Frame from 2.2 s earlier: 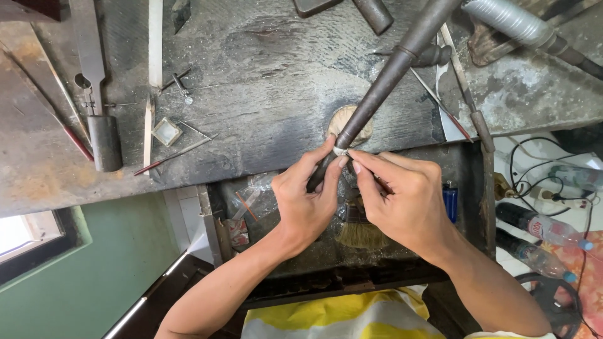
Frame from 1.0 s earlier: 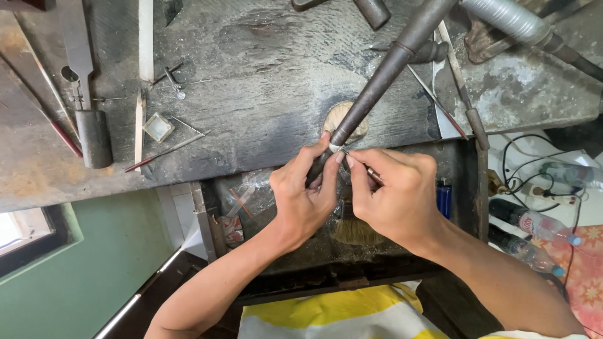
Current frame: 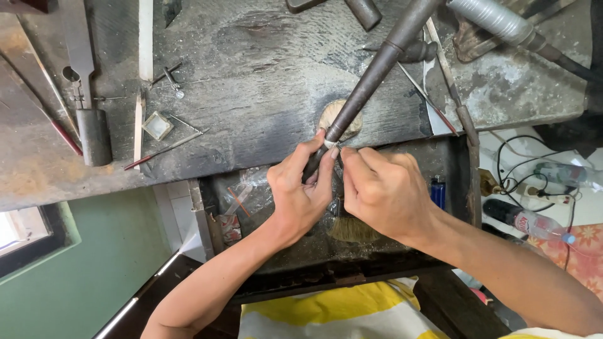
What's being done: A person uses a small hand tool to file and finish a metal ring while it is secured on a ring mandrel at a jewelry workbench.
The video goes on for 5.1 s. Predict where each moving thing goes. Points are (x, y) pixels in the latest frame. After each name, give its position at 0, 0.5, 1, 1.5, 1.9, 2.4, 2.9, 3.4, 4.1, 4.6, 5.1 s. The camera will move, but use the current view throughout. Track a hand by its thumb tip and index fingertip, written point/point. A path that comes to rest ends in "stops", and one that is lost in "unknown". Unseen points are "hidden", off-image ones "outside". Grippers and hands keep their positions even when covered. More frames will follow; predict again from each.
graver with round wooden handle: hidden hidden (369, 166) hidden hidden hidden (388, 157) (399, 168) (371, 173) (370, 176) (365, 177)
right hand: (349, 154)/(347, 169) (349, 153)/(345, 163) (351, 150)/(353, 166) (347, 156)/(347, 156) (349, 153)/(348, 162) (351, 151)/(361, 171) (364, 152)/(359, 157) (371, 154)/(365, 151) (351, 151)/(334, 148) stops

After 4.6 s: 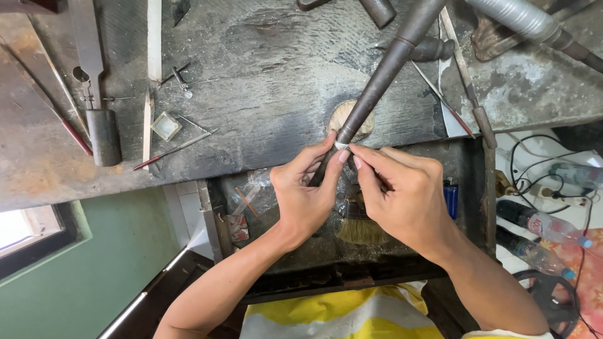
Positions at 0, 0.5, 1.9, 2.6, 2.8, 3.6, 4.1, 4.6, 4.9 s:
graver with round wooden handle: (383, 182) (379, 182) hidden hidden hidden hidden hidden (405, 171) (432, 137)
right hand: (362, 154)/(342, 151) (363, 157)/(343, 148) (363, 159)/(352, 166) (362, 164)/(358, 172) (359, 157)/(357, 170) (359, 157)/(361, 168) (363, 151)/(373, 174) (381, 151)/(371, 151) (410, 120)/(410, 98)

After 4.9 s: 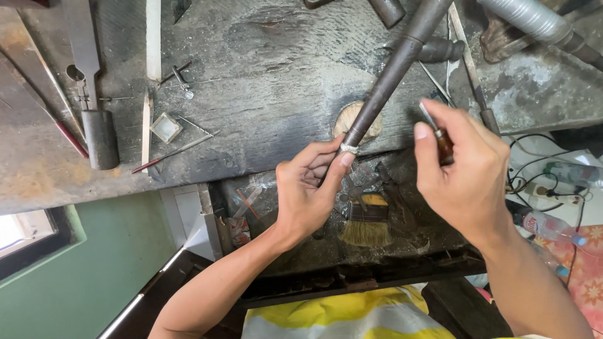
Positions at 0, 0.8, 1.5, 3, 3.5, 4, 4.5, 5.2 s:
graver with round wooden handle: (441, 141) (439, 29) stops
flat brush with yellow stub handle: (367, 221) (367, 221) (371, 205) (384, 244) (384, 244) (384, 244) (391, 234) (403, 244)
thin dark metal tool: hidden hidden hidden (401, 166) (397, 162) (453, 152) (459, 172) (459, 172)
workbench drawer: (352, 235) (352, 235) (352, 235) (352, 235) (352, 235) (352, 235) (352, 235) (362, 219)
right hand: (423, 126)/(423, 103) (451, 111)/(445, 108) (354, 223)/(358, 210) (391, 194)/(384, 187) (428, 175)/(420, 170) (437, 181)/(435, 173) (398, 245)/(405, 217) (408, 288)/(399, 276)

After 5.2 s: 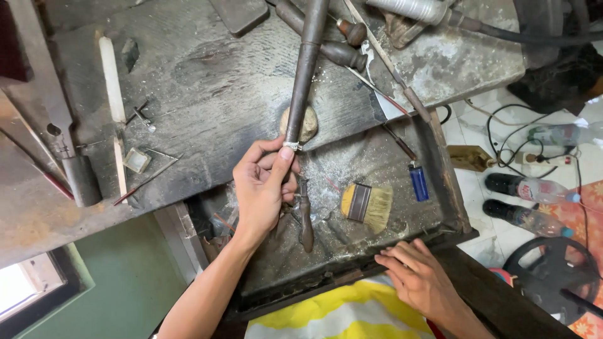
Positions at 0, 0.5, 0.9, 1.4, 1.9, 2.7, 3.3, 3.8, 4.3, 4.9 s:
red-handled needle file: (378, 91) (378, 91) (378, 91) (378, 91) (351, 71) (333, 83) (336, 80) (348, 89) (301, 134) (297, 138)
thin dark metal tool: (399, 142) (399, 142) (385, 140) (390, 140) stops
workbench drawer: (330, 207) (330, 222) stops
left hand: (288, 149)/(288, 145) (288, 148)/(289, 148) (286, 145)/(288, 139) (286, 145)/(289, 138) (285, 146)/(289, 137) (286, 146)/(289, 137) (286, 146)/(288, 136) (285, 147)/(288, 137) (293, 148)/(287, 136) (291, 145)/(284, 133)
right hand: (387, 265)/(376, 255) (389, 282)/(385, 260) (401, 167)/(400, 152) (374, 162)/(372, 164) (373, 83)/(365, 76) (340, 85)/(327, 81) (334, 76)/(319, 72) (341, 81)/(327, 80) (311, 137)/(296, 135) (307, 138)/(289, 135)

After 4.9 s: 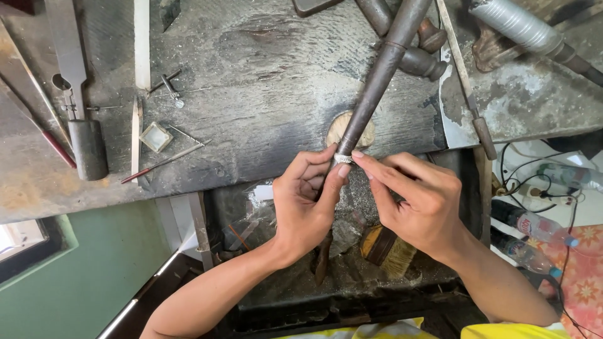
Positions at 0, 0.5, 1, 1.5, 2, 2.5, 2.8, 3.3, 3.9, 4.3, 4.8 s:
red-handled needle file: (388, 183) hidden hidden hidden hidden (406, 199) (408, 219) stops
tool with dark cylindrical handle: (375, 13) (375, 13) (375, 13) (375, 13) (375, 13) (375, 13) (375, 13) (375, 13) (375, 13) (369, 9) (425, 21)
tool with dark turned handle: (418, 62) (418, 62) (418, 62) (418, 62) (418, 62) (418, 62) (418, 62) (418, 62) (411, 49) (406, 41) (410, 54)
right hand: (371, 165)/(352, 159) (372, 166)/(351, 161) (373, 165)/(348, 161) (371, 163)/(350, 158) (404, 170)/(403, 160) (416, 206)/(412, 196) (404, 191)/(411, 185) (458, 64)/(454, 49) (421, 28)/(446, 47) (357, 39)/(383, 10) (410, 14)/(421, 13)

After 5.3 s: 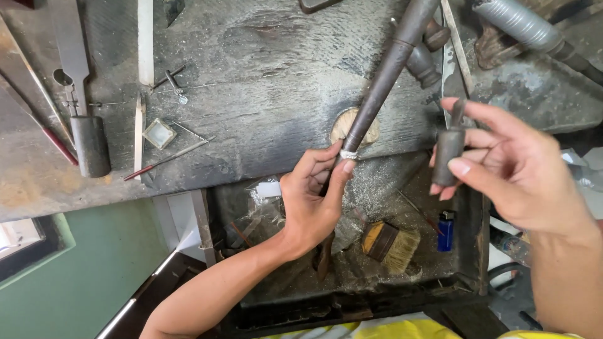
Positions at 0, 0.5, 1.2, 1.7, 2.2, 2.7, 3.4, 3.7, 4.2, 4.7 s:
tool with dark cylindrical handle: (449, 153) (421, 174) (419, 176) (406, 179) (399, 183) (386, 181) (372, 180) (377, 184) (385, 192) (385, 183)
left hand: (350, 168)/(344, 150) (351, 168)/(343, 149) (351, 169)/(344, 148) (348, 168)/(345, 152) (349, 168)/(344, 151) (350, 168)/(342, 152) (348, 166)/(341, 165) (348, 166)/(341, 166) (349, 166)/(342, 164) (347, 165)/(340, 169)
right hand: (454, 165)/(443, 105) (395, 181)/(400, 159) (389, 174)/(381, 148) (380, 175)/(373, 150) (375, 174)/(370, 157) (368, 176)/(366, 158) (365, 170)/(366, 165) (367, 174)/(358, 154) (366, 172)/(357, 156) (364, 170)/(365, 166)

